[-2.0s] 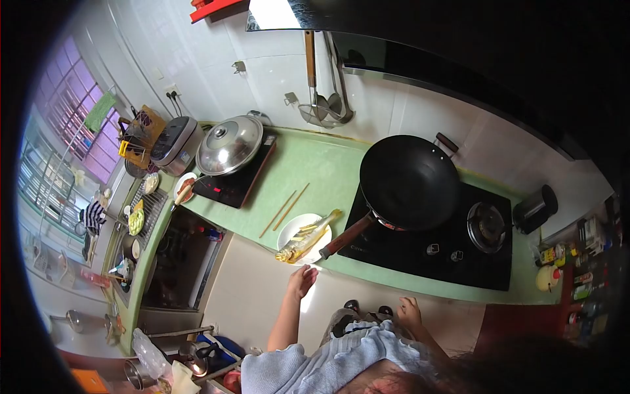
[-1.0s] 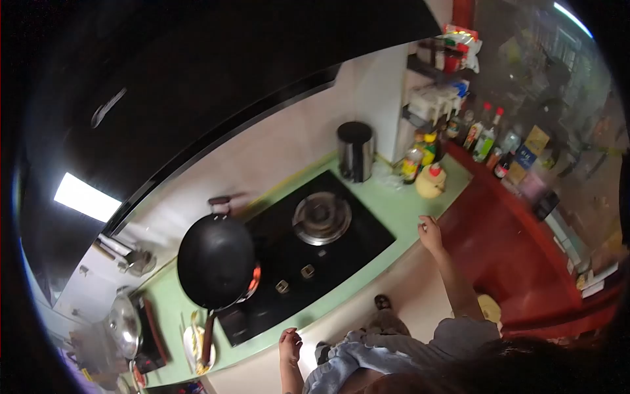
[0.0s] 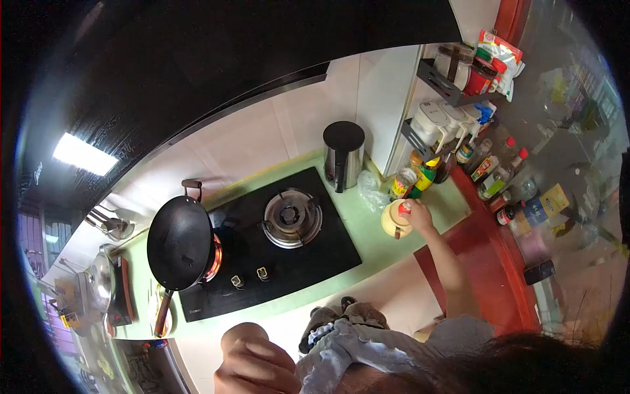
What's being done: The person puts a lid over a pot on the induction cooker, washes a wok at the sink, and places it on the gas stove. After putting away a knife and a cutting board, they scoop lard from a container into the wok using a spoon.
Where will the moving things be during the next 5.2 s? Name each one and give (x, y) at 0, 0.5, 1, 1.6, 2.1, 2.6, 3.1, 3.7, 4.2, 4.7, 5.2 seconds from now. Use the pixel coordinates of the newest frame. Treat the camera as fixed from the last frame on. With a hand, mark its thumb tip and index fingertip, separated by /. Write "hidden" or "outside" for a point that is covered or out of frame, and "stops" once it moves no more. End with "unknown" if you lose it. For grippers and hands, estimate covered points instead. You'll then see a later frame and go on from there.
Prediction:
yellow ceramic lard pot: (396, 224) (377, 235) stops
yellow pot lid with red knob: (402, 212) (383, 227) (403, 212) (414, 219) (413, 219) (406, 216) (407, 219) (413, 222) stops
metal spoon: (398, 232) (398, 232) (398, 232) (380, 231) (383, 233) (382, 231) (382, 231) (382, 232) (385, 232) (382, 232) (377, 236)
left hand: outside outside (378, 262)/(363, 243) (375, 234)/(373, 231) (373, 237)/(376, 235) (371, 237)/(372, 234) (370, 234)/(372, 233) (366, 240)/(369, 237) (386, 247)/(385, 241) (382, 242)/(381, 237) (374, 240)/(366, 233)
right hand: (401, 215)/(407, 203) (383, 231)/(390, 217) (412, 209)/(405, 205) (425, 216)/(415, 212) (419, 220)/(415, 215) (413, 214)/(411, 213) (421, 218)/(418, 218) (422, 229)/(420, 227) (414, 240)/(412, 240) (405, 240)/(399, 236) (402, 244)/(399, 242)

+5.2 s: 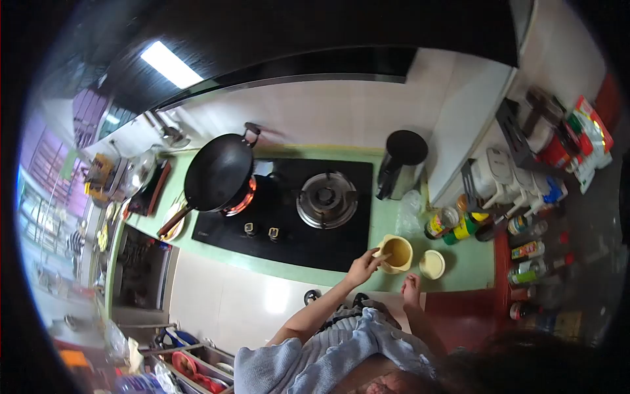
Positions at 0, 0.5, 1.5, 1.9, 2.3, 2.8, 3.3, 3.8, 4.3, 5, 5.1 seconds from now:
purple and white striped cloth: (76, 243) (76, 243) (76, 243) (76, 243) (76, 243) (74, 241) (65, 245) (94, 259) (120, 300) (202, 265) (221, 264)
left hand: (380, 260)/(378, 249) (296, 283)/(302, 278) (161, 322)/(162, 322) (122, 294)/(122, 294) (90, 273)/(91, 274) (75, 245)/(76, 247) (63, 242)/(63, 241) (88, 267)/(92, 259) (123, 294)/(126, 291) (199, 238)/(201, 235) (218, 239)/(219, 234)
right hand: (408, 278)/(407, 275) (326, 298)/(325, 298) (182, 300)/(182, 297) (145, 279)/(144, 280) (139, 264)/(140, 265) (129, 265)/(130, 266) (129, 266)/(130, 266) (91, 272)/(89, 262) (129, 300)/(132, 303) (230, 281)/(243, 280) (250, 276)/(262, 274)

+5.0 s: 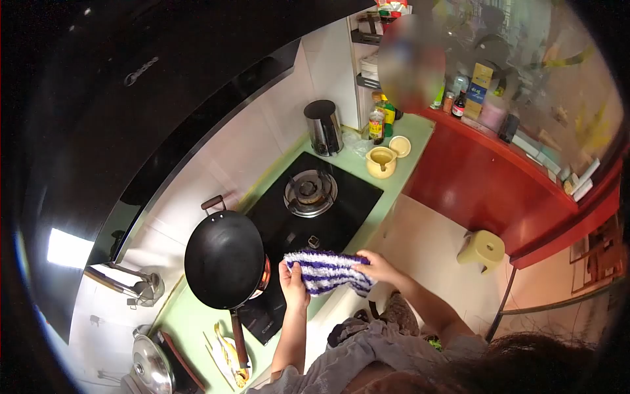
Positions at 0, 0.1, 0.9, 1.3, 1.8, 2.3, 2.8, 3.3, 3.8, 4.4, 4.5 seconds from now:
metal spoon: (383, 166) (383, 166) (383, 166) (383, 166) (383, 166) (376, 169) (374, 166) (373, 165) (370, 164) stops
purple and white striped cloth: (329, 272) (336, 256) (357, 198) (356, 201) (346, 237) (342, 241) stops
left hand: (297, 263)/(295, 259) (305, 253)/(302, 250) (375, 184)/(362, 177) (377, 190)/(366, 177) (364, 213)/(345, 210) (380, 164)/(374, 164) (368, 161)/(371, 162) (358, 165)/(363, 165) (355, 164)/(359, 163) stops
right hand: (353, 267)/(355, 258) (356, 244)/(357, 236) (412, 204)/(409, 199) (402, 195)/(400, 192) (395, 148)/(393, 149) (396, 153)/(393, 156) (403, 157)/(401, 158) (405, 162)/(403, 164) (415, 140)/(414, 133) (401, 148)/(399, 142) (401, 146)/(399, 140)

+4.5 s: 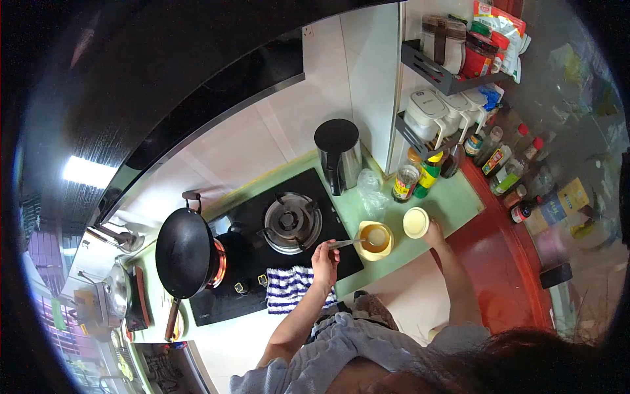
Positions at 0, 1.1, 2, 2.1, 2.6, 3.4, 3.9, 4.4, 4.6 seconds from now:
yellow pot lid with red knob: (416, 223) (223, 250) (183, 247) (181, 245) (172, 252) (170, 261) (172, 259) (169, 247) (174, 244)
metal spoon: (353, 241) (204, 257) (173, 253) (167, 247) (152, 269) (168, 281) (165, 276) (178, 287) (173, 290)
left hand: (325, 242)/(333, 241) (176, 282)/(181, 276) (155, 259)/(160, 255) (153, 255)/(156, 251) (144, 281)/(145, 277) (168, 304)/(164, 298) (167, 300)/(163, 295) (175, 304)/(172, 300) (163, 303)/(166, 299)
right hand: (417, 228)/(421, 218) (224, 262)/(225, 240) (185, 259)/(190, 245) (183, 258)/(190, 243) (175, 262)/(179, 247) (176, 255)/(174, 254) (178, 254)/(176, 252) (170, 257)/(175, 242) (173, 256)/(175, 246)

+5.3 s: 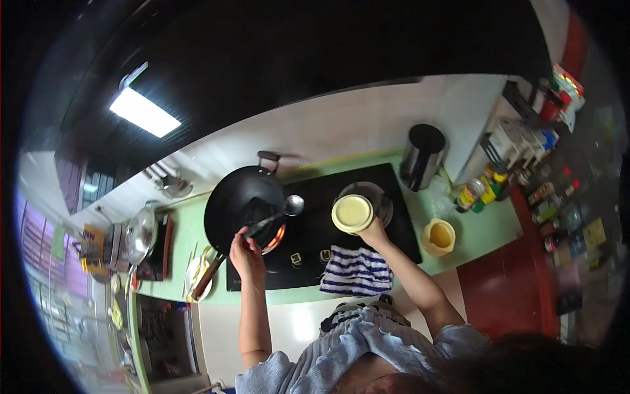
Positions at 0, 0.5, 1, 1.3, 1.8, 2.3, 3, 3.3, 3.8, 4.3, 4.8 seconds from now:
yellow pot lid with red knob: (352, 213) (443, 249) (467, 276) (468, 275) (471, 265) (463, 235) (351, 209) (280, 214) (280, 219) (301, 227) (307, 234)
metal spoon: (273, 218) (432, 218) (440, 230) (440, 234) (437, 232) (448, 214) (326, 209) (235, 215) (240, 219) (220, 213) (202, 200)
left hand: (237, 234)/(245, 228) (402, 210)/(408, 211) (433, 225)/(435, 227) (425, 224)/(430, 226) (415, 222)/(421, 225) (421, 204)/(427, 205) (285, 214)/(296, 211) (205, 228)/(213, 224) (217, 215)/(224, 214) (210, 203)/(211, 205) (194, 205)/(196, 202)
right hand: (348, 226)/(354, 209) (434, 257)/(444, 247) (458, 283)/(468, 276) (460, 283)/(467, 277) (465, 271)/(472, 264) (456, 242)/(463, 236) (346, 220)/(352, 206) (277, 227)/(281, 213) (277, 234)/(283, 219) (297, 241)/(302, 223) (304, 248)/(309, 230)

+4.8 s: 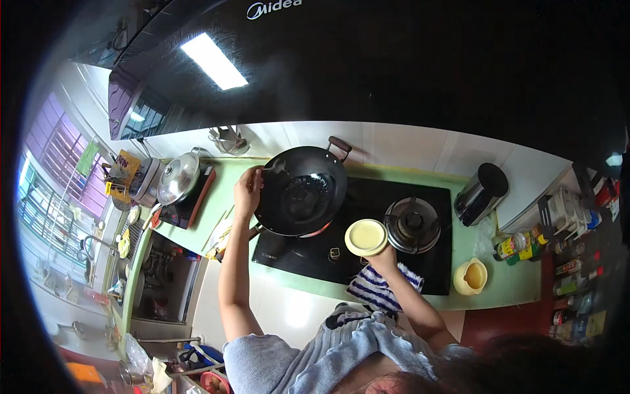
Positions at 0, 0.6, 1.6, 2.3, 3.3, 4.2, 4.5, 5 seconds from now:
yellow pot lid with red knob: (366, 237) (392, 249) (493, 322) (493, 325) (491, 269) (326, 235) (338, 263) (351, 274)
metal spoon: (270, 169) (276, 208) (483, 275) (475, 275) (489, 257) (265, 203) (295, 200) (266, 170)
left hand: (260, 172)/(262, 169) (250, 214)/(256, 211) (478, 271)/(477, 272) (463, 261)/(466, 265) (466, 239)/(472, 243) (237, 202)/(244, 202) (278, 190)/(285, 193) (255, 164)/(259, 165)
right hand: (359, 250)/(369, 234) (384, 264)/(393, 248) (486, 326)/(494, 321) (485, 329)/(492, 325) (484, 274)/(492, 268) (320, 250)/(326, 235) (333, 278)/(340, 260) (344, 287)/(354, 269)

